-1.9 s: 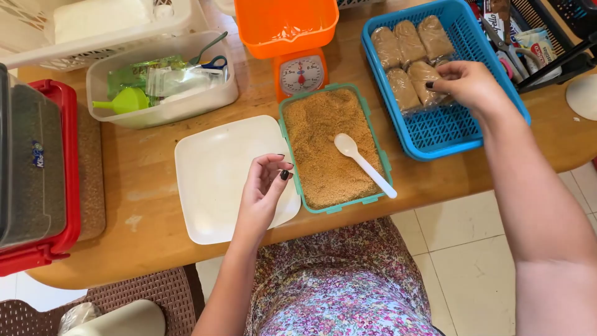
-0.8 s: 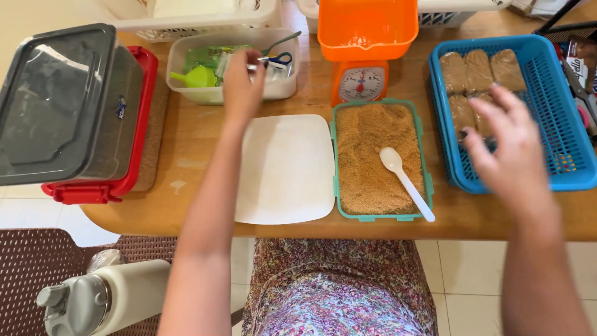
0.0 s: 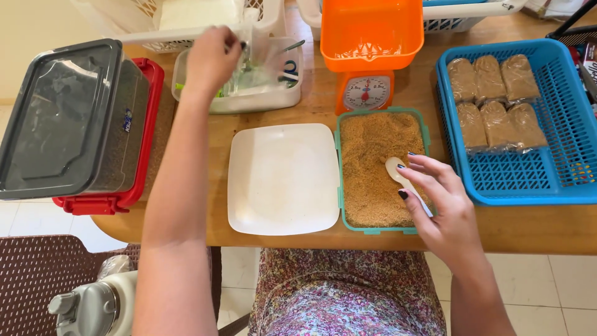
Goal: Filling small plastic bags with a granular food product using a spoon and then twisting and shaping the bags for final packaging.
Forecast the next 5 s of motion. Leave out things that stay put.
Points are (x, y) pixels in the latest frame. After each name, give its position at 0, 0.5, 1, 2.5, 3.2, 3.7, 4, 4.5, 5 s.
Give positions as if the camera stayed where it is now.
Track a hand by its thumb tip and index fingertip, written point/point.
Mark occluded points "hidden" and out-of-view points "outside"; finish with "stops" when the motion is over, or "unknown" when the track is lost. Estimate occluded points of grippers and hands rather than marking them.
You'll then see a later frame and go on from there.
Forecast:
small clear plastic bag: (261, 54) (298, 144) (304, 166) (337, 184) (333, 174) (350, 185) (347, 178) (363, 181) (348, 176)
spare clear plastic bags: (261, 54) (295, 146) (290, 164) (286, 158) stops
left hand: (240, 46)/(239, 50) (278, 146)/(273, 148) (268, 164)/(265, 165) (306, 186)/(350, 214) (316, 165)/(330, 151) (335, 187)/(344, 188) (325, 171)/(329, 178) (318, 180)/(329, 175) (294, 165)/(299, 168)
right hand: (407, 192)/(399, 172) (332, 188)/(343, 131) (341, 177)/(339, 170) (376, 190)/(377, 193) (359, 199)/(353, 168) (364, 177)/(359, 176) (373, 176)/(368, 171) (397, 169)/(389, 170) (409, 167)/(405, 166)

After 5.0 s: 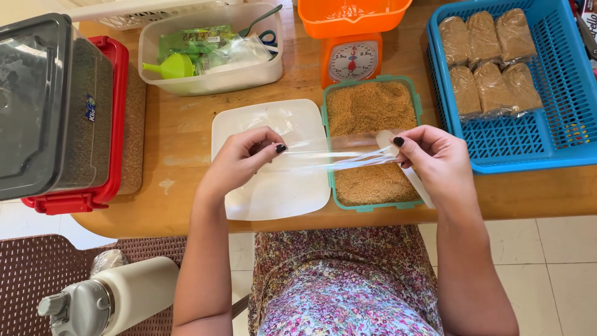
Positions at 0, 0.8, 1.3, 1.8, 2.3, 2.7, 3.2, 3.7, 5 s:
small clear plastic bag: (336, 154) (353, 161) (342, 151) (349, 149) (340, 146) (341, 143) (343, 148) (336, 155) (338, 144)
left hand: (278, 147)/(283, 149) (354, 163)/(347, 159) (334, 154)/(332, 151) (348, 162)/(346, 157) (340, 156)/(336, 155) (336, 157)/(334, 154) (344, 165)/(343, 156) (347, 168)/(337, 151) (334, 146)/(334, 143)
right hand: (399, 140)/(394, 140) (363, 144)/(353, 151) (356, 159)/(351, 150) (365, 157)/(364, 152) (360, 161)/(353, 160) (362, 162)/(353, 170) (356, 161)/(353, 155) (350, 170)/(345, 158) (419, 216)/(420, 180)

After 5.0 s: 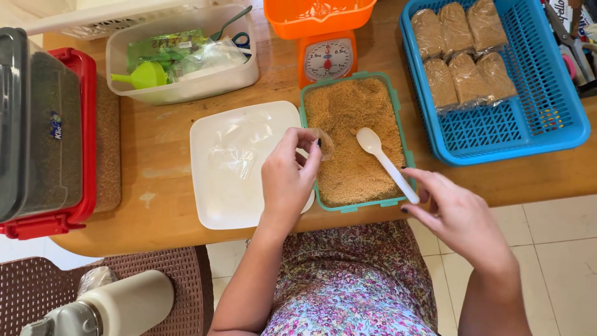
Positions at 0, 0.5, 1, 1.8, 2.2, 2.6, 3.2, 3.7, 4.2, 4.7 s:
white plastic spoon: (386, 163) (409, 129) (418, 104) (403, 134) (405, 142) (395, 154) (376, 155) (338, 148) (404, 152) (387, 142)
left hand: (315, 147)/(315, 143) (308, 145)/(308, 140) (312, 143)/(314, 139) (316, 141)/(318, 137) (324, 139)/(326, 135) (328, 138)/(331, 134) (332, 142)/(336, 138) (303, 136)/(306, 132) (317, 136)/(319, 134) (319, 137)/(321, 132)
right hand: (406, 210)/(405, 175) (435, 135)/(428, 121) (442, 119)/(433, 109) (424, 142)/(414, 132) (450, 151)/(434, 143) (442, 161)/(426, 154) (405, 159)/(393, 150) (362, 159)/(347, 153) (424, 163)/(421, 155) (416, 154)/(407, 145)

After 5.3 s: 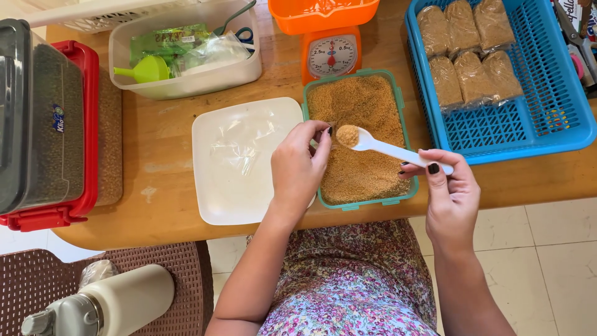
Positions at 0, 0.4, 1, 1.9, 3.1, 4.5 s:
white plastic spoon: (392, 150) (385, 155) (343, 147) (370, 144) (381, 157) (380, 134)
left hand: (325, 133)/(329, 129) (329, 137)/(333, 132) (313, 133)/(317, 129) (317, 134)/(319, 130) (323, 136)/(326, 133) (315, 134)/(319, 129)
right hand: (435, 163)/(425, 153) (420, 168)/(411, 158) (367, 164)/(352, 158) (386, 163)/(383, 148) (417, 172)/(405, 162) (398, 148)/(391, 140)

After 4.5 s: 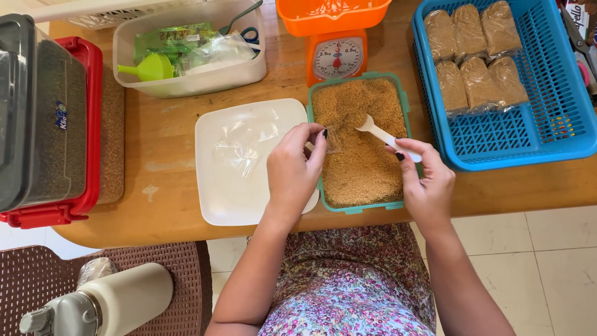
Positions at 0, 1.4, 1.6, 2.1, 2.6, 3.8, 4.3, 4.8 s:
white plastic spoon: (385, 137) (386, 161) (371, 159) (390, 151) (360, 165) (391, 165) (357, 160) (394, 151)
right hand: (404, 152)/(397, 144) (420, 175)/(409, 165) (396, 171)/(387, 162) (424, 170)/(412, 161) (372, 186)/(370, 176) (424, 181)/(419, 168) (373, 171)/(369, 153) (426, 167)/(424, 152)

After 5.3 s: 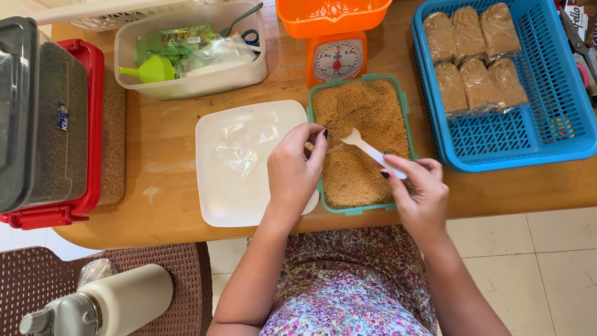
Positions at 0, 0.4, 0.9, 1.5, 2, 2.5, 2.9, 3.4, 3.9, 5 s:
white plastic spoon: (372, 153) (385, 151) (396, 162) (345, 161) (418, 130) (395, 131) (387, 144) (404, 147) (390, 163) (411, 147)
right hand: (390, 172)/(384, 160) (413, 172)/(407, 160) (431, 180)/(422, 168) (371, 180)/(353, 174) (449, 154)/(440, 141) (412, 150)/(405, 139) (404, 160)/(400, 150) (435, 166)/(427, 156) (428, 177)/(419, 166) (432, 167)/(430, 148)

